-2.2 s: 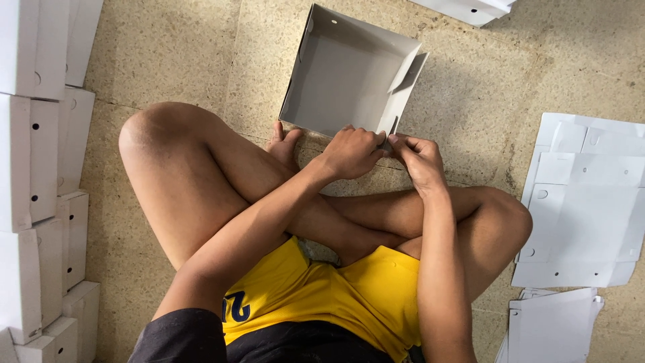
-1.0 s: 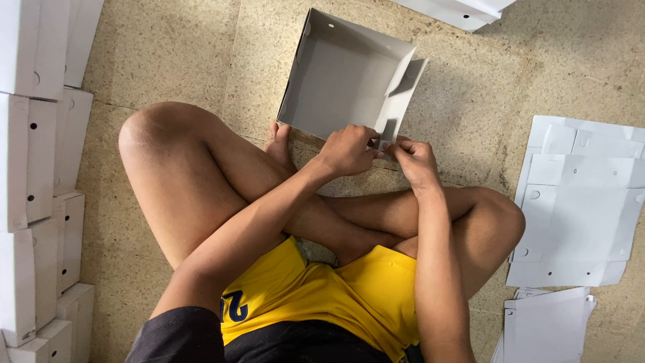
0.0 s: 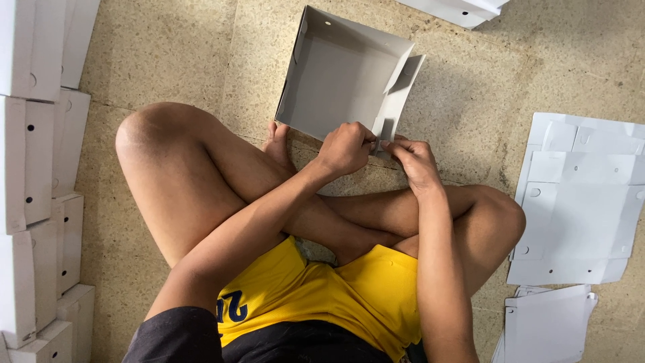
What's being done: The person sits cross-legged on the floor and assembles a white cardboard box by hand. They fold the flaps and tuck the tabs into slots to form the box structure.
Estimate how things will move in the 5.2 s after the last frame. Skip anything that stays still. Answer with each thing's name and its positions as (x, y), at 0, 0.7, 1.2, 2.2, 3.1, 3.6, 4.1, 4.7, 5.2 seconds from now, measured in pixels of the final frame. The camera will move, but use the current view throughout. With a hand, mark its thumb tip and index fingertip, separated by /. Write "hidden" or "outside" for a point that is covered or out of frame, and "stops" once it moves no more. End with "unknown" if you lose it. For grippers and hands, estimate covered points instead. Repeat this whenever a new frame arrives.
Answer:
open white cardboard box: (345, 79) (345, 79) (346, 80) (346, 81) (344, 79) (344, 79) (355, 95) (328, 101) (326, 104)
left hand: (370, 146)/(374, 142) (369, 146)/(374, 141) (370, 145)/(376, 141) (370, 145)/(374, 143) (364, 141)/(370, 140) (378, 147)/(366, 152) (379, 161)/(353, 159) (388, 128)/(395, 118) (382, 128)/(387, 130)
right hand: (378, 143)/(377, 148) (378, 142)/(376, 145) (384, 144)/(386, 146) (383, 143)/(384, 145) (372, 152)/(372, 144) (382, 146)/(378, 142) (421, 124)/(432, 110) (394, 126)/(399, 110) (395, 133)/(398, 118)

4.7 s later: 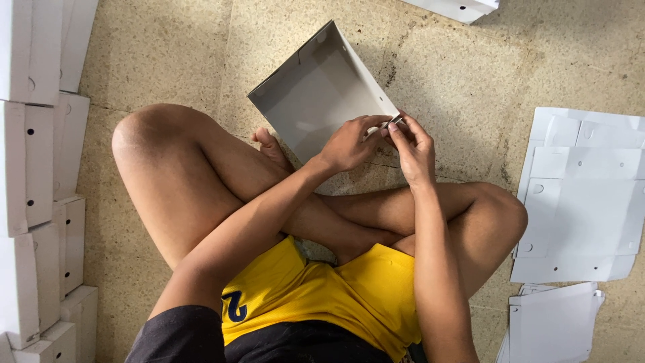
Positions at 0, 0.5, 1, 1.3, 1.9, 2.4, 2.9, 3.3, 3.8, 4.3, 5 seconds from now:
left hand: (385, 126)/(392, 116) (380, 126)/(384, 128) (382, 127)/(387, 129) (381, 124)/(387, 128) (380, 127)/(384, 133) (382, 125)/(377, 143) (386, 122)/(392, 125) (384, 127)/(389, 131) (384, 129)/(389, 132) (383, 125)/(390, 123) (391, 136)/(400, 124)
right hand: (392, 124)/(396, 109) (392, 131)/(396, 116) (392, 134)/(397, 121) (393, 132)/(399, 121) (393, 132)/(401, 119) (395, 132)/(406, 119) (395, 130)/(405, 119) (396, 133)/(408, 119) (393, 133)/(409, 117) (390, 132)/(400, 116) (400, 133)/(411, 118)

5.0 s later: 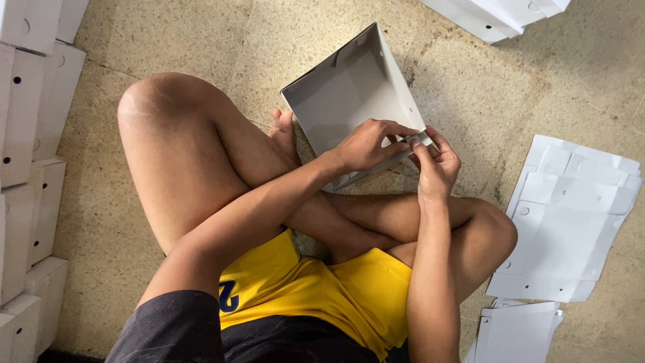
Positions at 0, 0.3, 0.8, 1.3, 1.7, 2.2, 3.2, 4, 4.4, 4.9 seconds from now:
open white cardboard box: (354, 105) (350, 104) (350, 103) (350, 101) (349, 101) (347, 100) (381, 99) (395, 92) (390, 89) (398, 85)
left hand: (407, 143)/(417, 133) (400, 141)/(405, 139) (403, 143)/(409, 141) (400, 131)/(413, 120) (398, 138)/(413, 118) (394, 137)/(406, 128) (317, 139)/(325, 139) (336, 145)/(339, 98) (328, 126)/(318, 105) (339, 108)/(289, 68)
right hand: (413, 141)/(425, 128) (411, 137)/(421, 125) (412, 139)/(426, 129) (415, 133)/(422, 124) (413, 133)/(422, 125) (413, 140)/(429, 115) (394, 164)/(398, 161) (393, 155)/(421, 133) (389, 155)/(409, 141) (393, 163)/(448, 139)

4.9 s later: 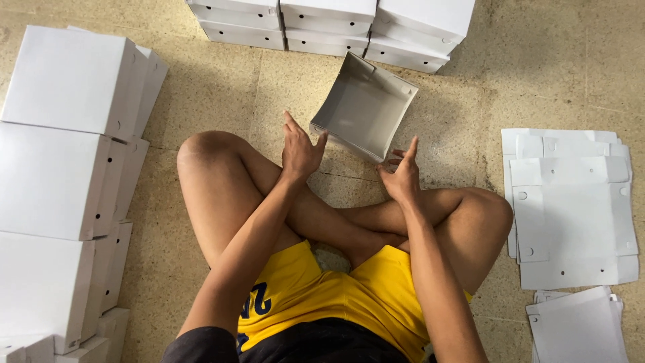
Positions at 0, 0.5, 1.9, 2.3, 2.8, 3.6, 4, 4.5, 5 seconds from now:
open white cardboard box: (365, 107) (348, 108) (367, 103) (352, 115) (359, 121) (349, 105) (359, 124) (364, 111) (346, 114)
left hand: (326, 132)/(286, 114) (330, 149)/(304, 118) (325, 132)/(290, 110) (330, 145)/(306, 122) (335, 163)/(321, 132) (337, 142)/(310, 125) (330, 155)/(324, 139) (331, 147)/(312, 128) (315, 146)/(301, 119)
right hand: (381, 167)/(418, 138) (383, 166)/(413, 135) (386, 164)/(421, 137) (387, 167)/(411, 138) (378, 162)/(392, 149) (382, 166)/(417, 133) (378, 166)/(382, 152) (386, 158)/(398, 143) (389, 164)/(418, 136)

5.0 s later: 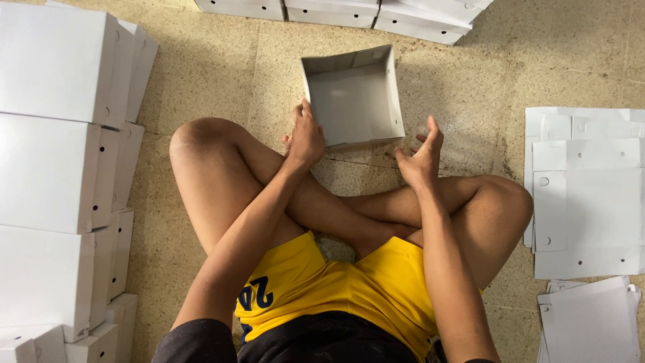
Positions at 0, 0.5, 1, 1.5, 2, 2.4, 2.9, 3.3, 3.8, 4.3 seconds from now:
open white cardboard box: (352, 96) (361, 107) (363, 75) (360, 87) (367, 106) (346, 87) (360, 98) (362, 106) (344, 95) (357, 77)
left hand: (318, 132)/(302, 102) (331, 146)/(327, 118) (327, 114)/(281, 90) (331, 138)/(318, 110) (333, 141)/(330, 126) (337, 119)/(295, 99) (327, 146)/(315, 111) (331, 143)/(328, 118) (337, 121)/(297, 98) (341, 134)/(316, 107)
right hand: (399, 150)/(431, 119) (387, 145)/(398, 132) (404, 154)/(389, 152) (386, 154)/(420, 113) (388, 149)/(395, 128) (409, 155)/(391, 160) (400, 152)/(405, 127) (390, 148)/(393, 132) (402, 152)/(393, 153) (394, 148)/(436, 115)

